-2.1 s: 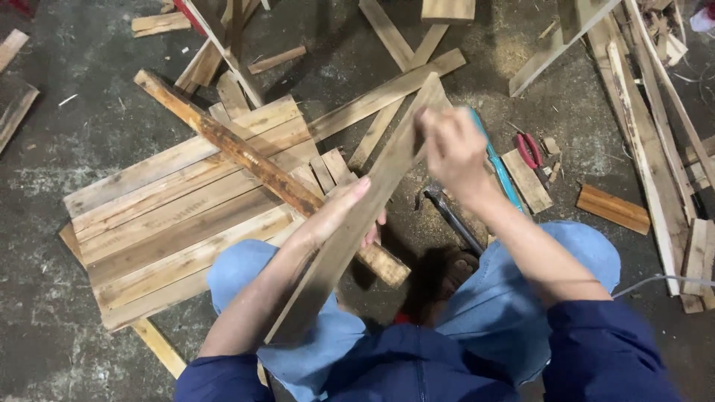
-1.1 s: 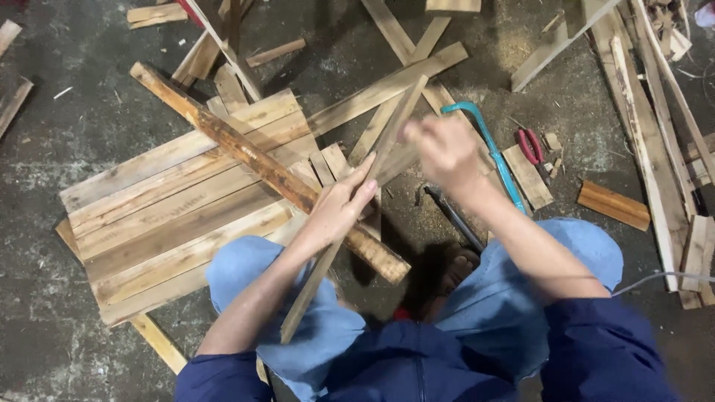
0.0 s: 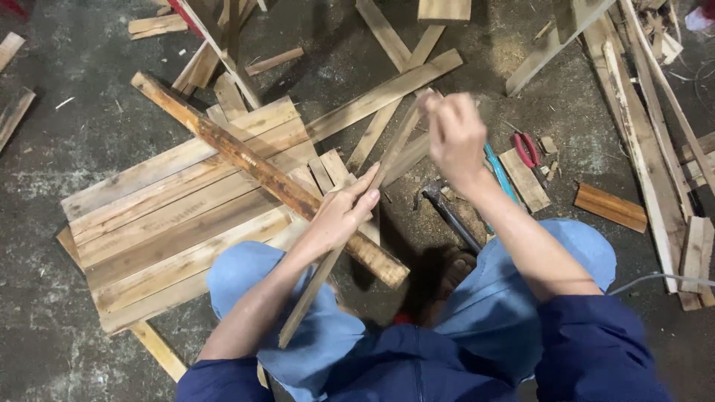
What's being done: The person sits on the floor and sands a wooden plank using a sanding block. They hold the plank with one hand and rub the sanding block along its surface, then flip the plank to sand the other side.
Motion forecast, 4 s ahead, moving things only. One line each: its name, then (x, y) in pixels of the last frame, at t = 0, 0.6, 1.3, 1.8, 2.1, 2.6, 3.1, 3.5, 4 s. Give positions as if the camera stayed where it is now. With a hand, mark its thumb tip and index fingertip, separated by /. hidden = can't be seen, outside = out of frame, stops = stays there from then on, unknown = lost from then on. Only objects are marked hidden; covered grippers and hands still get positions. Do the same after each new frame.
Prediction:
small reddish-brown sandpaper piece: (426, 102) (417, 116) (432, 98) (436, 95) (428, 105) (393, 158) (410, 138) (398, 156) (398, 138)
left hand: (377, 193)/(380, 164) (378, 190)/(381, 164) (380, 193)/(383, 166) (379, 192)/(381, 164) (368, 181)/(383, 181) (358, 163)/(385, 199) (356, 160)/(386, 210) (357, 161)/(383, 206) (351, 158)/(382, 199)
right hand: (434, 106)/(430, 106) (425, 120)/(422, 117) (443, 105)/(438, 103) (440, 102)/(439, 100) (432, 107)/(432, 107) (405, 154)/(398, 154) (414, 133)/(409, 131) (407, 151)/(404, 153) (403, 140)/(398, 139)

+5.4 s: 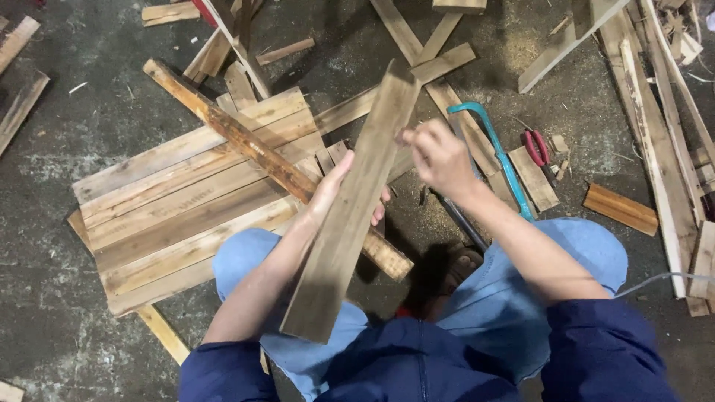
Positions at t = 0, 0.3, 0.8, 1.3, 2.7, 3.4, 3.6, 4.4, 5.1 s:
flat wooden plank: (356, 201) (360, 202) (362, 200) (364, 196) (376, 191) (375, 189) (372, 192) (374, 194) (376, 198)
small reddish-brown sandpaper piece: (401, 138) (415, 118) (421, 117) (430, 116) (444, 105) (429, 124) (414, 132) (411, 132) (424, 122)
left hand: (348, 141)/(390, 190) (355, 143)/(394, 193) (359, 145)/(394, 195) (363, 144)/(400, 191) (368, 157)/(400, 202) (366, 165)/(394, 183) (366, 163)/(394, 197) (368, 157)/(396, 206) (373, 157)/(400, 206)
right hand: (412, 140)/(406, 137) (423, 124)/(420, 120) (420, 118)/(429, 109) (429, 119)/(435, 122) (444, 108)/(444, 102) (428, 119)/(428, 121) (417, 135)/(418, 130) (415, 139)/(414, 133) (422, 121)/(421, 116)

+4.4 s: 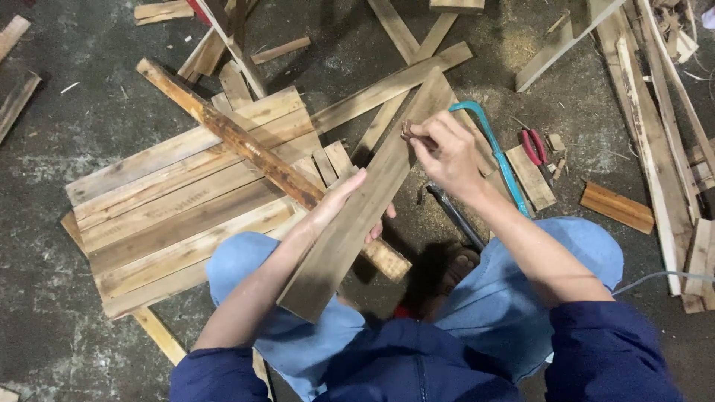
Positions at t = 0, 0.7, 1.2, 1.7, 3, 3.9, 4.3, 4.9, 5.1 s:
small reddish-brown sandpaper piece: (408, 131) (421, 120) (422, 109) (421, 103) (409, 128) (438, 97) (447, 90) (446, 94) (433, 106)
right hand: (412, 137)/(411, 132) (419, 119)/(418, 114) (424, 115)/(423, 108) (422, 111)/(423, 103) (410, 132)/(410, 128) (439, 99)/(436, 95) (448, 97)/(450, 86) (445, 99)/(450, 86) (433, 107)/(436, 97)

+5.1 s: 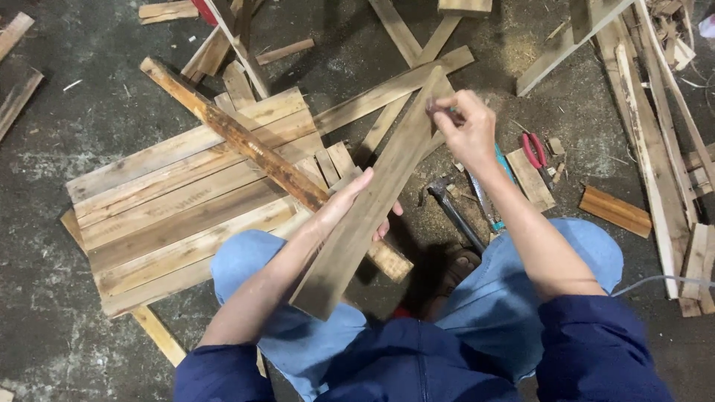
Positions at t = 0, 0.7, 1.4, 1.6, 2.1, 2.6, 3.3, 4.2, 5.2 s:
small reddish-brown sandpaper piece: (437, 109) (462, 91) (446, 106) (443, 110) (457, 95) (433, 123) (449, 104) (450, 99) (429, 120)
right hand: (437, 110)/(440, 101) (467, 91)/(467, 80) (446, 106)/(442, 104) (442, 107)/(440, 104) (458, 104)/(458, 96) (432, 124)/(428, 122) (448, 105)/(446, 101) (452, 106)/(452, 100) (427, 123)/(425, 119)

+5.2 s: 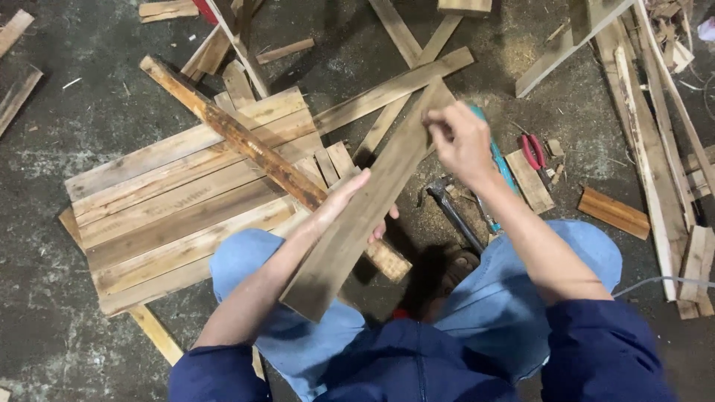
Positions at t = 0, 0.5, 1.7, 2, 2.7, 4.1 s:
flat wooden plank: (372, 200) (376, 198) (373, 200) (373, 199) (373, 199) (355, 226)
small reddish-brown sandpaper piece: (429, 119) (448, 97) (442, 105) (441, 104) (438, 111) (400, 141)
left hand: (372, 157)/(399, 208) (376, 159)/(404, 210) (373, 158)/(402, 209) (374, 158)/(403, 208) (373, 160)/(402, 208) (361, 147)/(401, 190)
right hand: (427, 122)/(425, 118) (448, 102)/(449, 96) (444, 105)/(438, 100) (443, 107)/(439, 101) (438, 110)/(433, 109) (411, 146)/(405, 136)

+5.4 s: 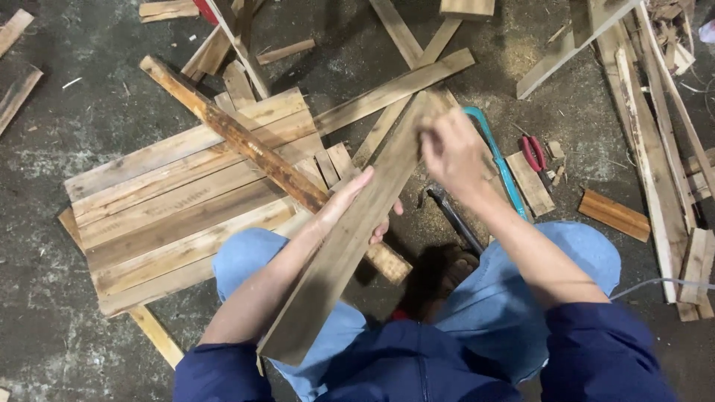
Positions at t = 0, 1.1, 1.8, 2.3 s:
small reddish-brown sandpaper piece: (426, 128) (439, 101) (431, 103) (428, 103)
right hand: (421, 127)/(424, 127) (442, 109)/(439, 99) (435, 108)/(431, 104) (430, 109)/(426, 107)

